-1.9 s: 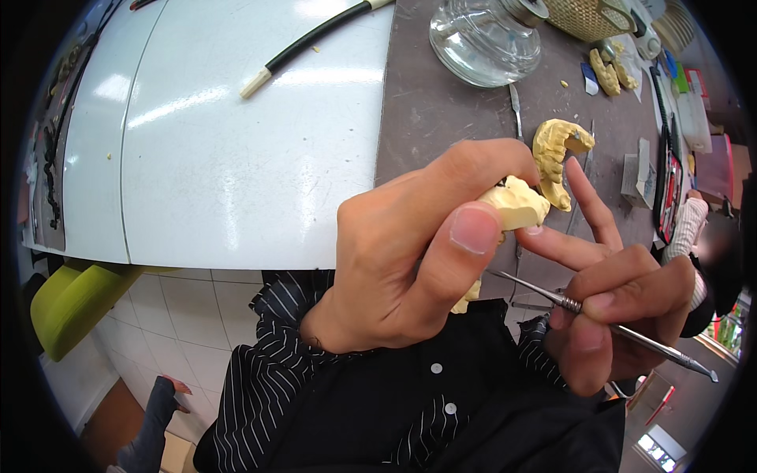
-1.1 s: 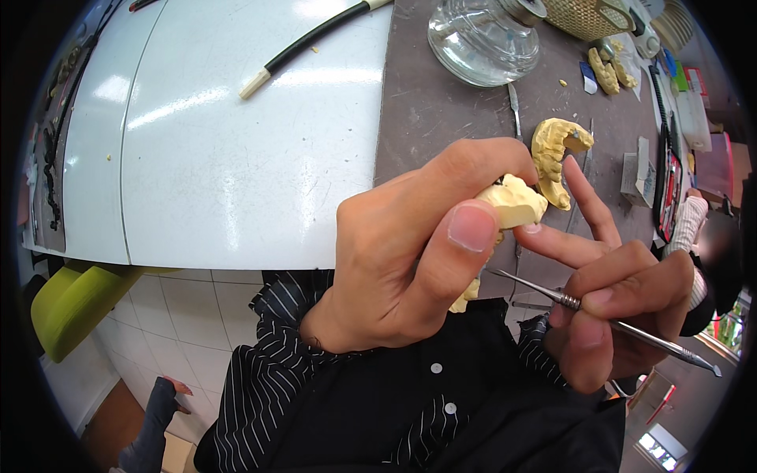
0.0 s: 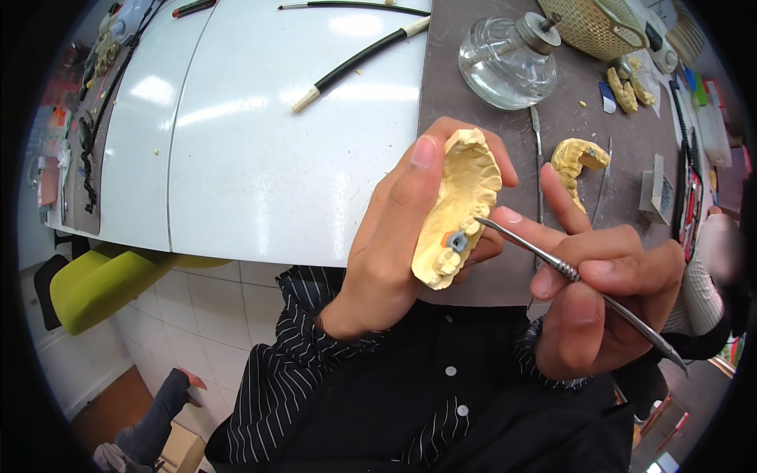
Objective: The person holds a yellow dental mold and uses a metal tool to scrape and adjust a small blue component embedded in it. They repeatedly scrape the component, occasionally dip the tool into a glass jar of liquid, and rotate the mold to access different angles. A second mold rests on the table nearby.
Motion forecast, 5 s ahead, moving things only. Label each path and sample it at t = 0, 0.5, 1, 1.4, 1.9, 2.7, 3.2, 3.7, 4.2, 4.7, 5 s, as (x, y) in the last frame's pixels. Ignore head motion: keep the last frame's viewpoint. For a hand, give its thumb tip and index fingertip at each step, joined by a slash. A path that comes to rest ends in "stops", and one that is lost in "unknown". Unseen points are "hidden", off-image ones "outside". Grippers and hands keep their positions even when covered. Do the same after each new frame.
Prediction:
yellow dental mold with blue crown and orange gum: (457, 208) (457, 216) (464, 225) (466, 225) (468, 226) (441, 201) (452, 180) (476, 216) (466, 187) (498, 229) (504, 244)
double-ended metal wax carver: (585, 284) (590, 297) (590, 310) (591, 315) (592, 312) (650, 262) (646, 193) (594, 161) stops
flat-handled metal scalpel: (603, 183) (603, 183) (603, 183) (603, 183) (603, 183) (603, 183) (603, 183) (603, 183) (676, 260) hidden (583, 364)
left hand: (419, 129)/(495, 171) (412, 135)/(495, 182) (408, 147)/(499, 182) (411, 146)/(502, 183) (417, 150)/(502, 185) (398, 120)/(505, 180) (421, 112)/(514, 158) (462, 132)/(537, 189) (458, 120)/(537, 172) (504, 151)/(554, 196) (510, 162)/(571, 198)
right hand: (590, 290)/(607, 254) (584, 291)/(605, 263) (554, 324)/(605, 291) (539, 333)/(600, 292) (548, 344)/(603, 293) (643, 290)/(656, 245) (642, 175)/(642, 152) (612, 195)/(623, 197) (642, 208)/(652, 198) (676, 320)/(661, 273) (547, 322)/(574, 303)

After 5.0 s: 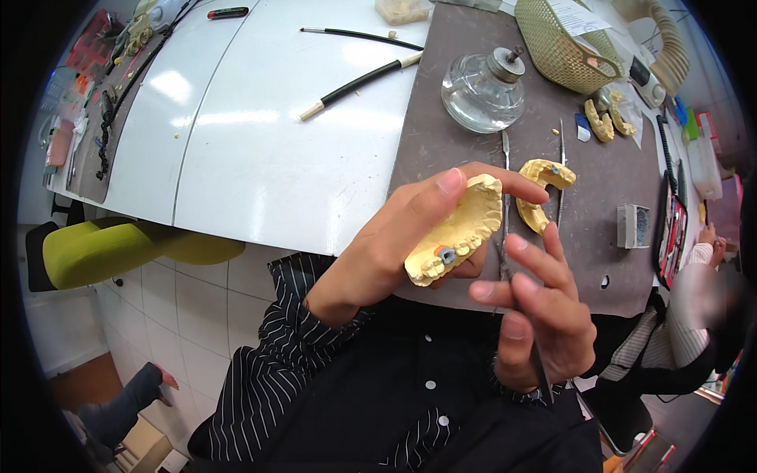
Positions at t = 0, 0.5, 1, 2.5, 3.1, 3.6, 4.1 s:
yellow dental mold with blue crown and orange gum: (458, 232) (456, 230) (457, 232) (469, 235) (468, 229) (464, 233) (485, 221)
flat-handled metal scalpel: (525, 325) (498, 316) (499, 319) (524, 322) (528, 316) (542, 302) (587, 268)
left hand: (456, 157)/(524, 200) (463, 151)/(524, 195) (458, 157)/(522, 206) (469, 173)/(521, 203) (462, 166)/(513, 194) (447, 174)/(493, 197) (501, 258)/(463, 164)
right hand: (500, 308)/(520, 282) (505, 307)/(494, 291) (503, 308)/(493, 293) (530, 303)/(516, 292) (528, 298)/(513, 283) (528, 326)/(539, 283) (602, 269)/(594, 242)

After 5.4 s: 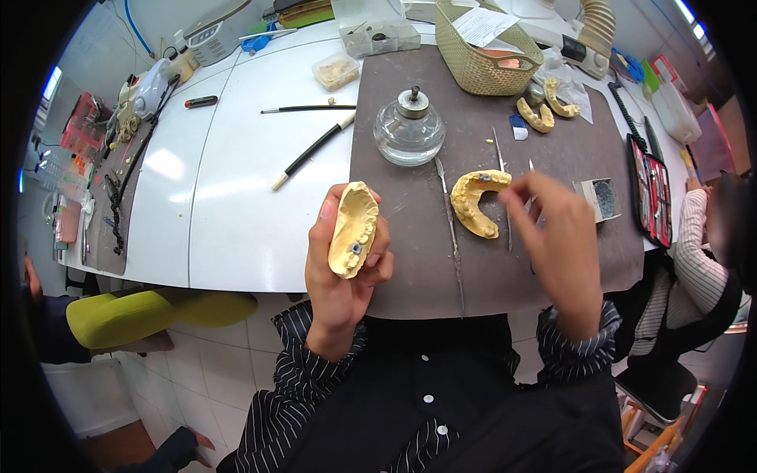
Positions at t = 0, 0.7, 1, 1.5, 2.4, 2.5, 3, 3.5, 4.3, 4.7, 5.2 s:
yellow dental mold with blue crown and orange gum: (354, 229) (356, 208) (349, 201) (349, 201) (367, 214) (367, 211) (380, 218) (385, 226) (376, 218) (386, 223) (387, 224)
double-ended metal wax carver: (504, 187) (523, 145) (582, 115) (552, 80) (506, 99) stops
left hand: (321, 201)/(375, 202) (339, 186)/(382, 183) (334, 182)/(368, 163) (300, 176)/(380, 168) (283, 182)/(399, 180) (283, 179)/(398, 178) (309, 179)/(408, 180) (307, 189)/(410, 190) (293, 183)/(407, 188) (293, 197)/(412, 194) (292, 209)/(406, 190)
right hand: (515, 197)/(522, 200) (523, 145)/(530, 144) (567, 69)/(547, 46) (558, 66)/(535, 60) (512, 93)/(489, 87) (512, 94)/(489, 89) (519, 90)/(493, 87) (521, 95)/(494, 90) stops

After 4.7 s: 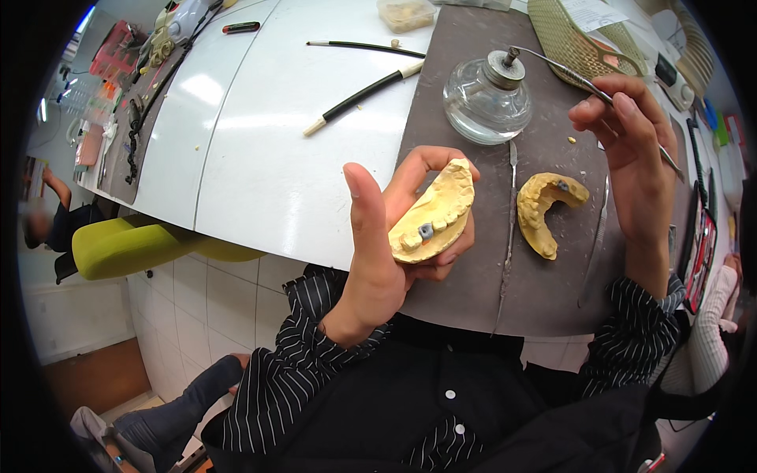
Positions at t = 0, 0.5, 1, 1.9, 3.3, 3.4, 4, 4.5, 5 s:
yellow dental mold with blue crown and orange gum: (434, 215) (436, 218) (437, 226) (433, 259) (439, 275) (439, 275) (433, 276) (431, 274) (440, 272)
double-ended metal wax carver: (608, 101) (610, 101) (610, 102) (512, 350) (494, 369) stops
left hand: (314, 161)/(471, 180) (310, 180)/(465, 173) (300, 217)/(465, 175) (374, 327)/(475, 188) (459, 326)/(471, 205) (465, 324)/(468, 206) (384, 385)/(468, 201) (382, 379)/(464, 200) (473, 293)/(470, 213)
right hand: (628, 106)/(594, 82) (630, 105)/(596, 81) (631, 106)/(599, 80) (497, 373)/(514, 345) (491, 358)/(492, 356) (490, 357)/(490, 353) (489, 356)/(490, 353) (492, 355)/(494, 353) (495, 358)/(503, 354)

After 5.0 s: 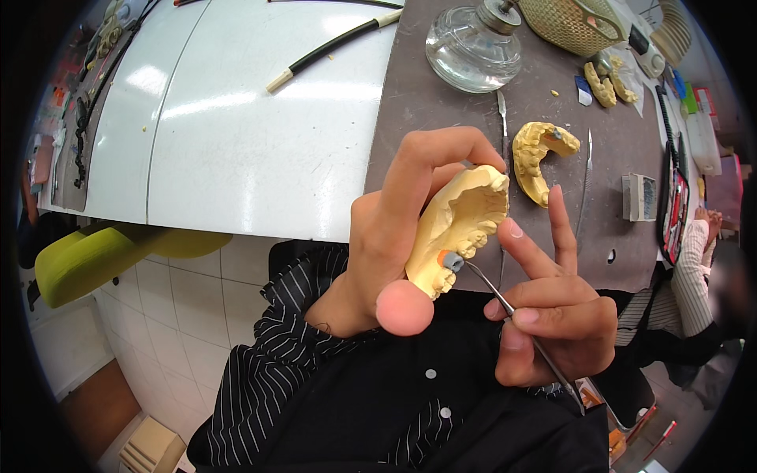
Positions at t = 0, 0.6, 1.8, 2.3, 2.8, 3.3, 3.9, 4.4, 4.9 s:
yellow dental mold with blue crown and orange gum: (457, 226) (450, 180) (453, 197) (448, 215) (446, 216) (447, 205) (450, 204) (423, 190) (425, 209)
double-ended metal wax carver: (526, 330) (568, 323) (590, 290) (569, 275) (566, 276) (567, 284) (567, 294) (559, 272) (527, 293)
left hand: (504, 246)/(480, 157) (422, 133)/(468, 111) (476, 238)/(418, 169) (476, 271)/(419, 190) (477, 274)/(421, 188) (467, 250)/(435, 151) (460, 228)/(438, 145) (392, 143)/(439, 137) (393, 168)/(440, 151)
right hand: (521, 319)/(537, 312) (566, 327)/(583, 304) (569, 280)/(601, 263) (535, 274)/(580, 249) (531, 278)/(576, 250) (531, 285)/(578, 261) (529, 293)/(575, 267) (553, 274)/(562, 248) (513, 298)/(530, 269)

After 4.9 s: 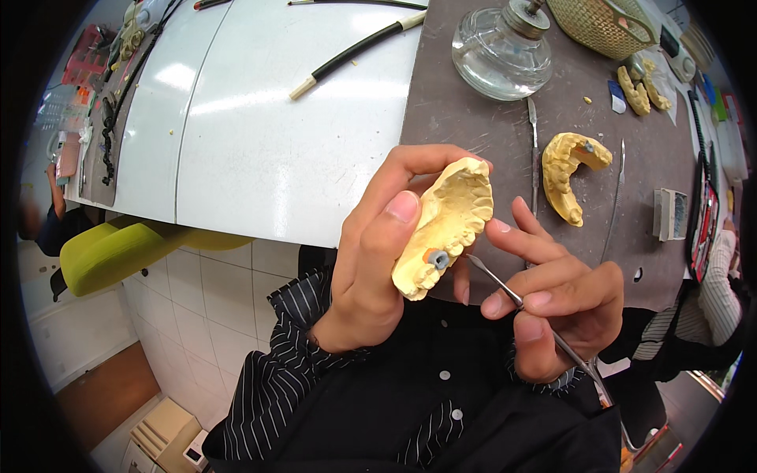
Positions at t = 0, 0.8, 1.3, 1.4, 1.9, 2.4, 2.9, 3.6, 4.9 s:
yellow dental mold with blue crown and orange gum: (445, 227) (401, 198) (405, 192) (407, 196) (418, 203) (407, 212) (409, 216) hidden (401, 208)
double-ended metal wax carver: (538, 320) (623, 201) (574, 189) stops
flat-handled metal scalpel: (616, 201) (616, 201) (623, 209) (624, 206) (655, 355) (462, 323) (444, 325) (442, 325) (437, 317)
left hand: (411, 187)/(464, 165) (366, 150)/(451, 146) (365, 145)/(452, 136) (365, 148)/(453, 134) (368, 153)/(455, 140) (357, 161)/(440, 144) (355, 165)/(438, 148) unknown
right hand: (525, 323)/(546, 295) (631, 181)/(630, 159) (632, 207)/(640, 205) (636, 206)/(642, 197) (676, 336)/(682, 276) (520, 332)/(494, 257) (489, 326)/(463, 293) (488, 330)/(456, 292) (470, 325)/(444, 292)

